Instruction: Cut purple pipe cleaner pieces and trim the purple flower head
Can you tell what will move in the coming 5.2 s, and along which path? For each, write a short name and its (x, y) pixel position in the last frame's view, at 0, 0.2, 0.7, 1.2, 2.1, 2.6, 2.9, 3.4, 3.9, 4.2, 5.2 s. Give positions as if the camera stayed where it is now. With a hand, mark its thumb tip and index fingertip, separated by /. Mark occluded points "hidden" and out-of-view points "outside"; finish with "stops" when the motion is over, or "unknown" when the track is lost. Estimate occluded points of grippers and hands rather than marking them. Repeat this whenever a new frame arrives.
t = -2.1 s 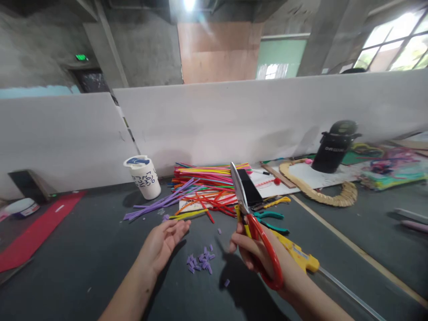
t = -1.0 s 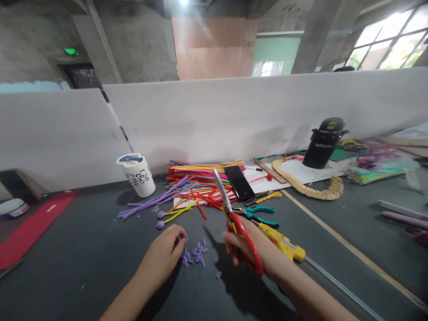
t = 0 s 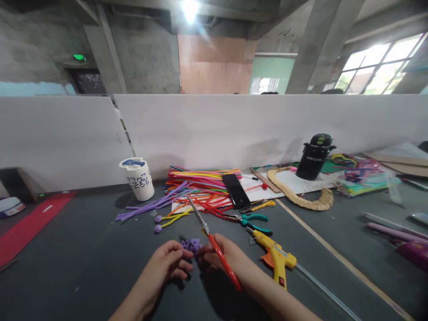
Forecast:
red and yellow handled scissors: (213, 232) (215, 231) (242, 274) (175, 269) outside outside (201, 319) outside outside outside outside
small purple pipe cleaner piece: hidden (186, 248) (178, 255) (144, 302) outside outside outside outside outside outside hidden
left hand: (188, 250)/(185, 254) (189, 246)/(186, 249) (185, 262)/(181, 256) (154, 305)/(158, 293) outside outside outside outside outside outside unknown

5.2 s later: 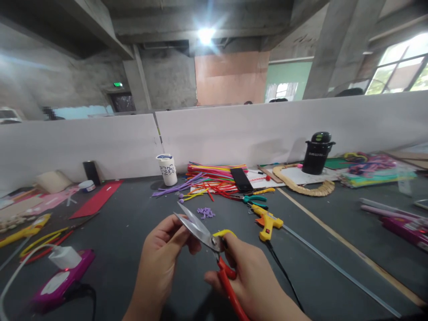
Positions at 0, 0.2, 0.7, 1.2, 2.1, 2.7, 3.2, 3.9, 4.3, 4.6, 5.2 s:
red and yellow handled scissors: (217, 247) (216, 246) (217, 249) (240, 230) (164, 218) (167, 218) (175, 217) (177, 217) stops
small purple pipe cleaner piece: (185, 220) (186, 221) (185, 223) (216, 235) (167, 216) (172, 218) (177, 219) (178, 218) (179, 219) (181, 221) (182, 222)
purple flowers with yellow stems: (189, 196) (189, 196) (189, 196) (189, 196) (189, 196) (199, 199) (211, 202) (204, 203) (202, 203) (204, 196) (201, 198)
left hand: (193, 224)/(193, 229) (194, 226)/(193, 226) (190, 226)/(191, 226) (221, 238)/(220, 243) (170, 216)/(169, 219) (172, 216)/(173, 221) (179, 220)/(178, 223) (184, 221)/(179, 222) (185, 221)/(179, 222) (186, 222)/(182, 224) (183, 222)/(184, 228)
right hand: (202, 279)/(219, 259) (203, 281)/(219, 256) (205, 279)/(222, 260) (226, 241)/(228, 237) (187, 204)/(188, 209) unknown

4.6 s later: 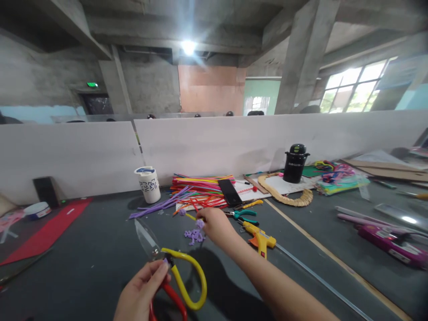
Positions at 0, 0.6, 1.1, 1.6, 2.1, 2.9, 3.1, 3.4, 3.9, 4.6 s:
red and yellow handled scissors: (163, 259) (162, 260) (165, 259) (198, 266) (218, 265) (212, 281) (209, 282) (201, 281) (207, 275) (206, 313)
small purple pipe cleaner piece: (165, 261) (166, 264) (171, 265) (203, 280) (201, 289) (207, 305) (202, 308) (194, 306) (199, 296) (169, 291)
left hand: (171, 265)/(166, 265) (168, 266)/(168, 271) (174, 267)/(176, 268) (205, 285)/(207, 280) (204, 291)/(206, 300) (206, 309)/(212, 310) (202, 312)/(204, 319) (193, 307)/(194, 312) (201, 297)/(201, 304) (170, 302)/(168, 289)

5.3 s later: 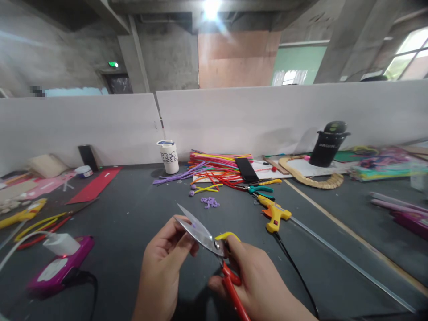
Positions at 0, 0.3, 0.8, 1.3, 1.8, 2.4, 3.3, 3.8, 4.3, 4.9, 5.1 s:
red and yellow handled scissors: (221, 252) (221, 252) (221, 253) (220, 252) (219, 253) (220, 253) (241, 231) (239, 231) (238, 227) (234, 229) (238, 229)
small purple pipe cleaner piece: (189, 224) (190, 223) (188, 223) (190, 221) (189, 221) (190, 220) (214, 238) (225, 248) (225, 244) (221, 246) (220, 245)
left hand: (193, 232)/(192, 223) (194, 233)/(193, 224) (194, 229)/(195, 228) (195, 229)/(196, 226) (195, 228)/(196, 226) (197, 228)/(196, 228) (218, 241)/(220, 248) (225, 250)/(229, 252) (221, 250)/(216, 269) (224, 249)/(224, 252) (222, 248)/(220, 249)
right hand: (206, 283)/(224, 263) (206, 285)/(223, 266) (207, 276)/(225, 267) (209, 277)/(224, 264) (209, 275)/(222, 266) (210, 274)/(224, 268) (226, 247)/(230, 250) (227, 246)/(231, 249) (226, 239)/(228, 243) (225, 244)/(229, 246) (225, 243)/(231, 246)

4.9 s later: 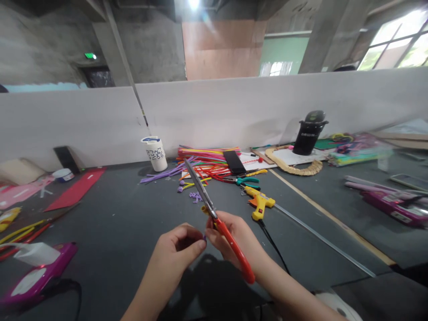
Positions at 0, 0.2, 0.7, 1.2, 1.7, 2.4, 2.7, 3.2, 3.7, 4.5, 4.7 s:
red and yellow handled scissors: (217, 221) (220, 221) (214, 227) (202, 239) (203, 241) (212, 234) (226, 218) (220, 220) (213, 232) (204, 234) (204, 235)
small purple pipe cleaner piece: (204, 239) (203, 238) (187, 223) (167, 217) (167, 217) (173, 218) (205, 236) (208, 238) (181, 220) (169, 219) (169, 220)
left hand: (207, 241)/(207, 244) (205, 240)/(203, 242) (190, 226)/(189, 227) (170, 222)/(168, 216) (174, 221)/(172, 218) (176, 221)/(177, 222) (206, 238)/(207, 246) (208, 242)/(209, 241) (186, 223)/(185, 224) (172, 224)/(172, 220) (173, 224)/(174, 220)
right hand: (207, 236)/(212, 238) (208, 235)/(214, 237) (199, 245)/(211, 240) (189, 269)/(204, 244) (189, 268)/(206, 251) (196, 247)/(213, 250) (208, 231)/(211, 236) (211, 236)/(214, 238) (198, 246)/(211, 238) (196, 256)/(209, 237) (195, 257)/(210, 240)

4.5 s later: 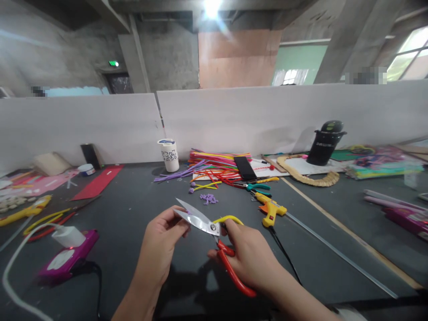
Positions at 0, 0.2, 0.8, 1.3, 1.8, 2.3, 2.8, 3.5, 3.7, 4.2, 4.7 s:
red and yellow handled scissors: (217, 234) (217, 234) (217, 237) (216, 237) (229, 231) (234, 222) (233, 221) (223, 218) (223, 206) (217, 199) (214, 204)
small purple pipe cleaner piece: (187, 215) (187, 216) (187, 217) (187, 218) (198, 219) (223, 242) (221, 242) (216, 233) (216, 224) (213, 210) (211, 215)
left hand: (189, 220)/(190, 216) (191, 220)/(191, 216) (191, 219)/(193, 216) (190, 220)/(191, 217) (201, 223)/(200, 225) (223, 245)/(224, 248) (222, 244)/(224, 245) (216, 236)/(219, 239) (211, 229)/(213, 233) (215, 213)/(214, 216) (211, 218)/(213, 218)
right hand: (210, 253)/(221, 237) (209, 253)/(222, 240) (207, 254)/(221, 244) (206, 252)/(221, 249) (218, 240)/(228, 244) (224, 237)/(228, 239) (223, 236)/(227, 239) (220, 234)/(222, 234) (220, 222)/(221, 222) (217, 211)/(218, 211) (215, 217)/(215, 216)

